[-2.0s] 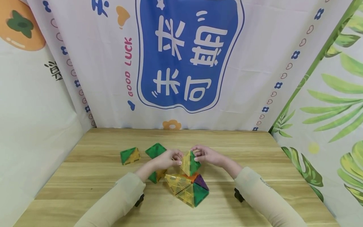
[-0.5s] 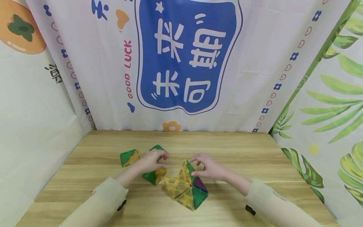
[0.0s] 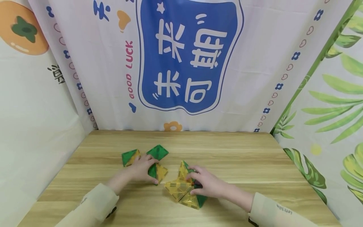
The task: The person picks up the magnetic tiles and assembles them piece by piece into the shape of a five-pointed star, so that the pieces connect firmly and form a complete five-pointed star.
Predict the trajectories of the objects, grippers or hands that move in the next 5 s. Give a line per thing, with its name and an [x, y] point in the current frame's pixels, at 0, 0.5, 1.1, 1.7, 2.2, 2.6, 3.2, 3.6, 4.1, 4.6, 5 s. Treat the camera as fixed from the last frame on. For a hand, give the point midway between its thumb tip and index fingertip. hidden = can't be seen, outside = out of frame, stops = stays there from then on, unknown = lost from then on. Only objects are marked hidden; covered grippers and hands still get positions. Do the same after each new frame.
multicolored magnetic tile star assembly: [187, 190] [189, 188] [187, 184] stops
green and yellow magnetic tile pyramid: [185, 172] [180, 174] [176, 176] [173, 174] stops
green and yellow magnetic tile pyramid: [157, 172] [156, 170] [154, 163] [153, 161] [154, 162] [154, 161] [168, 150] [178, 153] [182, 156] [185, 160] [184, 164]
left hand: [155, 172] [152, 166] [150, 159] [150, 157] [151, 161] [150, 161] [164, 149] [175, 151] [176, 148] [179, 152] [179, 155]
right hand: [183, 186] [186, 184] [185, 178] [181, 176] [182, 176] [182, 178] [182, 152] [182, 152] [185, 155] [188, 159] [186, 161]

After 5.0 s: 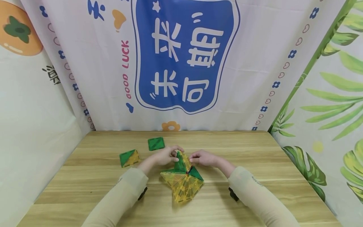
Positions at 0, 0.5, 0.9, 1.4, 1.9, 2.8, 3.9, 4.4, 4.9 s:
green and yellow magnetic tile pyramid: [171, 177] [170, 179] [170, 184] [171, 188] [177, 195] stops
green and yellow magnetic tile pyramid: [182, 163] [181, 165] [176, 167] [171, 172] [166, 181] [165, 183] stops
green and yellow magnetic tile pyramid: [129, 158] [129, 158] [129, 158] [129, 158] [129, 157] [132, 156] [158, 155] [164, 161] [168, 163]
left hand: [177, 155] [174, 157] [168, 160] [159, 162] [133, 154] [130, 154] [158, 143] [164, 147] [164, 151]
right hand: [184, 161] [186, 161] [187, 163] [176, 176] [177, 180] [177, 179] [176, 155] [173, 152] [174, 155]

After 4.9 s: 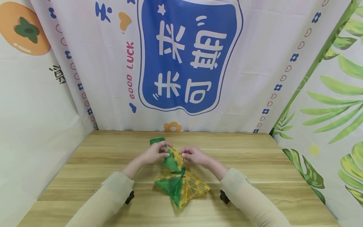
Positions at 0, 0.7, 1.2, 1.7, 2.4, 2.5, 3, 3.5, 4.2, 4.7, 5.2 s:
green and yellow magnetic tile pyramid: [180, 196] [180, 196] [182, 197] [186, 195] [190, 196] [191, 195] [196, 194] stops
green and yellow magnetic tile pyramid: [166, 184] [166, 184] [166, 186] [167, 190] [169, 194] [171, 195] [175, 197] stops
green and yellow magnetic tile pyramid: [174, 160] [176, 166] [174, 168] [171, 171] [167, 176] [167, 177] [167, 181] stops
green magnetic tile pyramid: [157, 141] [157, 141] [157, 141] [157, 141] [157, 141] [157, 141] [159, 143] [160, 145] [163, 151] [161, 158] [163, 153]
left hand: [166, 151] [168, 157] [166, 160] [161, 165] [154, 154] [153, 151] [152, 145] [153, 145] [157, 152] [157, 153] [159, 148]
right hand: [176, 155] [176, 161] [180, 160] [182, 167] [175, 180] [176, 180] [178, 182] [178, 182] unknown

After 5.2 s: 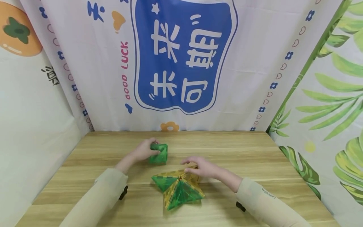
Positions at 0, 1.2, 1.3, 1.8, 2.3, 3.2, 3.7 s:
green magnetic tile pyramid: [159, 154] [175, 158] [175, 159] [176, 163] [175, 165] [175, 167] [178, 163]
left hand: [156, 148] [167, 148] [167, 149] [167, 154] [167, 158] [153, 178] [155, 173]
right hand: [178, 167] [177, 152] [177, 153] [177, 158] [175, 162] [189, 167] [194, 166]

